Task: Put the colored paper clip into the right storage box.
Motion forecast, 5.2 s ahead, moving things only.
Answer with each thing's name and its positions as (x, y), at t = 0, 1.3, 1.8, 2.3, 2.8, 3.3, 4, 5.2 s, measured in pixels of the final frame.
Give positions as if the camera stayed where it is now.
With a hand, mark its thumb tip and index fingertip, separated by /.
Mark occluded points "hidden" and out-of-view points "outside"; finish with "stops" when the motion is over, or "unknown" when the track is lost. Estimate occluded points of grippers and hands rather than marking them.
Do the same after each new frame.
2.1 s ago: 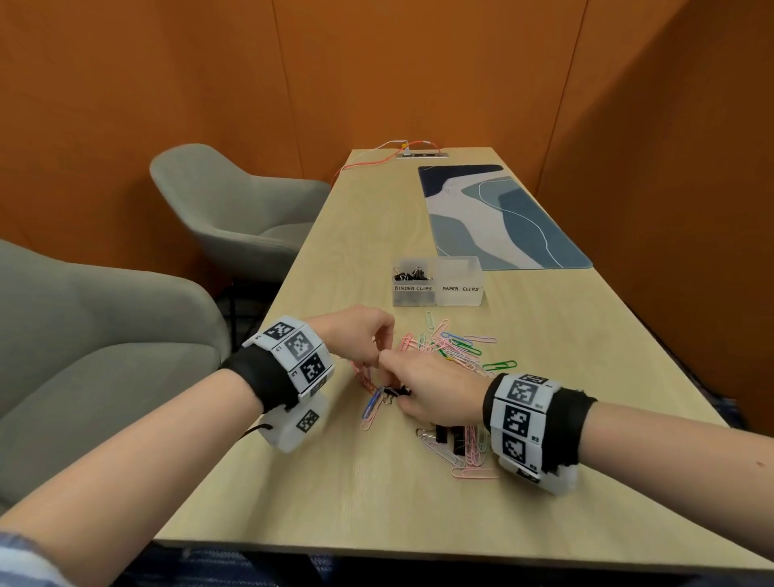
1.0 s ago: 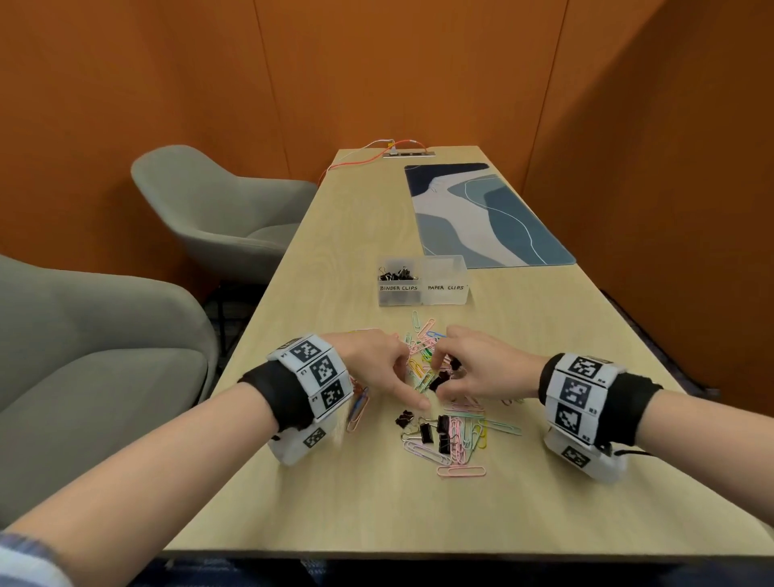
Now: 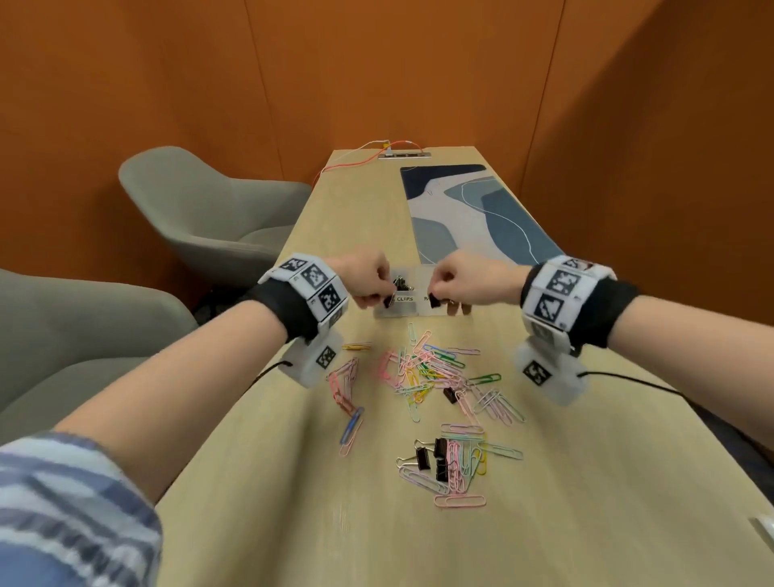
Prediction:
black binder clip: (422, 459) (422, 459) (422, 459) (422, 459) (422, 459) (422, 459) (415, 445) hidden
black binder clip: (440, 448) hidden (455, 429) (437, 433) (455, 387) (466, 400) hidden hidden
black binder clip: (441, 471) (442, 469) (443, 439) (450, 432) (457, 424) (452, 424) (438, 423) hidden
black binder clip: (450, 395) (449, 394) (445, 387) (442, 381) (438, 374) hidden hidden hidden
left hand: (390, 288)/(381, 298) (446, 395)/(447, 387) (443, 383)/(437, 374) (434, 376)/(439, 364) (436, 380)/(445, 376) (405, 405)/(415, 418) (419, 446)/(418, 432) (352, 270)/(357, 278)
right hand: (436, 290)/(436, 302) (443, 502)/(435, 465) (455, 447)/(427, 425) (446, 423)/(436, 424) (469, 389)/(465, 386) (447, 421)/(432, 415) (441, 419)/(438, 413) (396, 259)/(398, 247)

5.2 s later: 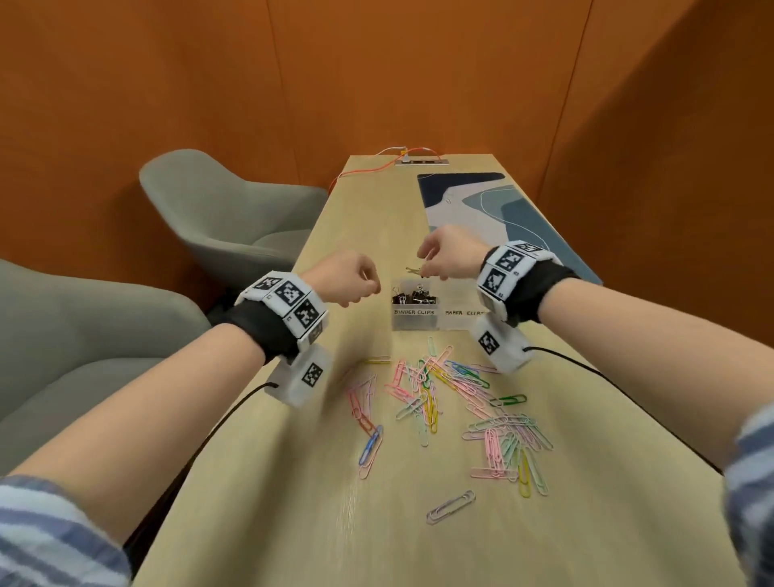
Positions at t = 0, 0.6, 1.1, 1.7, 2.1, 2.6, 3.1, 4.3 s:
bunch of pink paper clips: hidden (407, 381) (410, 398) (409, 347) (418, 306) (444, 292) (460, 303) (460, 303)
bunch of pink and green paper clips: hidden (445, 375) (441, 376) (474, 319) (468, 288) (472, 301) (476, 304) hidden
left hand: (373, 282)/(377, 291) (424, 384)/(393, 352) (421, 385)/(419, 364) (421, 337)/(430, 325) (430, 289)/(433, 277) (457, 287)/(448, 286) (454, 268)/(449, 273) (442, 387)/(423, 374)
right hand: (419, 272)/(420, 259) (441, 403)/(458, 370) (459, 380)/(453, 374) (474, 318)/(468, 316) (466, 285)/(463, 282) (482, 301)/(477, 305) (496, 296)/(486, 296) (493, 483)/(505, 438)

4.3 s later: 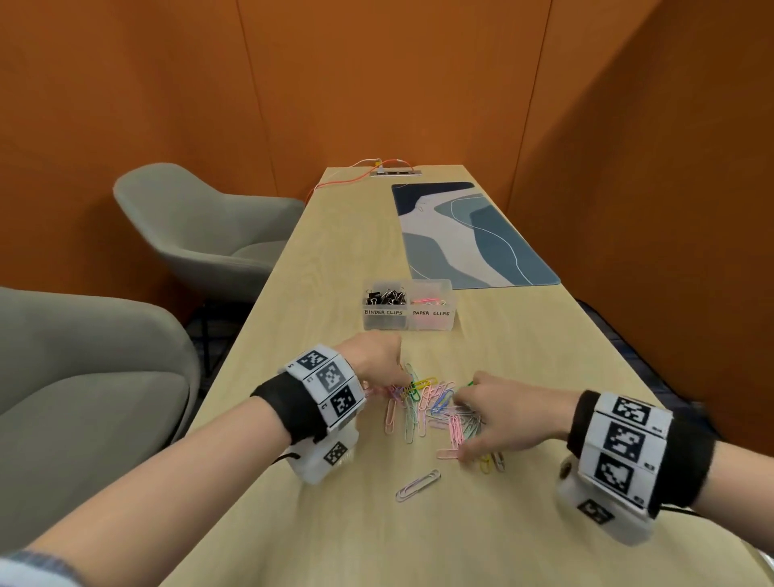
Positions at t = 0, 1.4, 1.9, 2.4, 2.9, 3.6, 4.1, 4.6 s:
bunch of pink and blue paper clips: (385, 393) (397, 326) (401, 279) (425, 299) hidden hidden hidden hidden
bunch of pastel paper clips: (460, 427) (439, 306) (427, 298) (433, 297) (433, 297) hidden hidden hidden
bunch of multicolored paper clips: hidden (436, 382) (436, 382) (436, 382) (437, 375) (438, 366) (438, 287) (427, 299)
small bunch of colored paper clips: hidden (402, 379) (402, 379) (402, 379) (402, 379) (418, 373) (409, 322) hidden
left hand: (410, 378)/(393, 367) (399, 341)/(393, 333) (399, 290)/(396, 282) (423, 292)/(420, 286) (404, 358)/(396, 345) (412, 382)/(414, 369) (400, 336)/(402, 329) (425, 288)/(413, 288)
right hand: (456, 460)/(468, 421) (444, 318)/(450, 318) (430, 298)/(431, 294) (477, 284)/(461, 293) (410, 389)/(409, 344) (445, 373)/(444, 368) (441, 296)/(443, 293) (441, 280)/(434, 285)

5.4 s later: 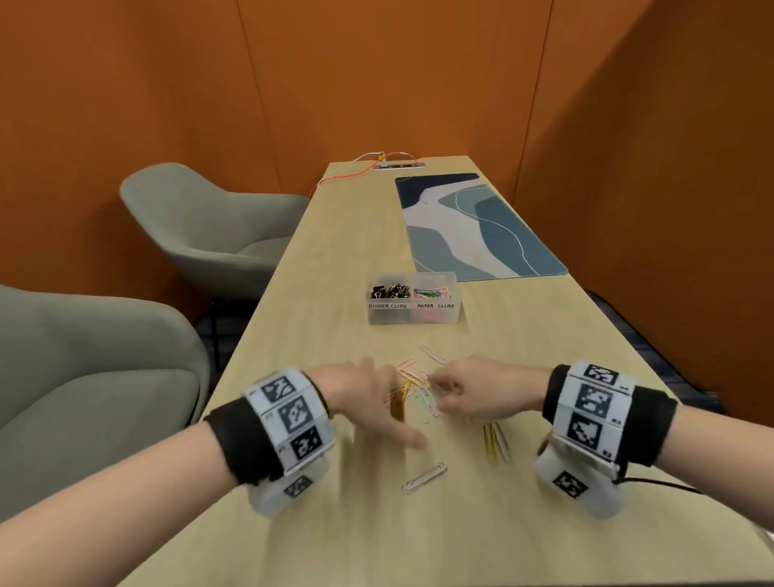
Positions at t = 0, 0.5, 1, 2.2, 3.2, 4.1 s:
lilac paper clip: (424, 477) (427, 438) (424, 438) (424, 438) hidden (429, 405)
green paper clip: (476, 361) (476, 361) (476, 361) (476, 361) (482, 385) (456, 399)
yellow paper clip: (490, 443) (477, 438) hidden (445, 408) (445, 408) (449, 396)
bunch of yellow and pink paper clips: (400, 397) (417, 393) (405, 372) (418, 272) hidden hidden
bunch of light pink paper clips: (423, 379) (449, 401) (424, 376) (457, 285) (433, 292) hidden
left hand: (428, 442)/(392, 378) (415, 429)/(407, 372) (402, 415)/(407, 354) (423, 281)/(418, 275) (452, 437)/(402, 419) (427, 420)/(410, 356)
right hand: (437, 402)/(443, 404) (475, 444)/(471, 407) (420, 418)/(430, 360) (452, 278)/(457, 284) (485, 391)/(496, 373) (460, 412)/(434, 348)

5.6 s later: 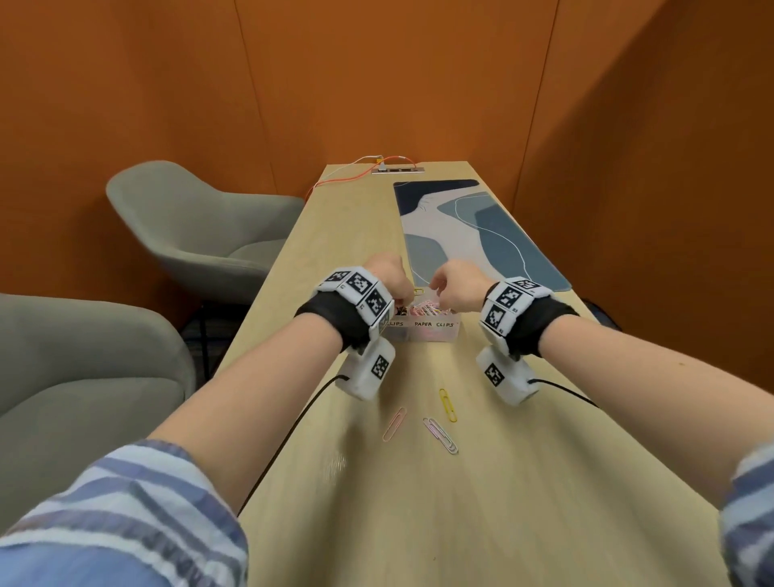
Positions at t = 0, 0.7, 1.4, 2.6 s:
left hand: (407, 302)/(402, 297) (418, 423)/(386, 414) (402, 400)/(393, 394) (403, 289)/(420, 289)
right hand: (446, 299)/(435, 292) (448, 382)/(439, 385) (434, 427)/(424, 412) (448, 287)/(426, 286)

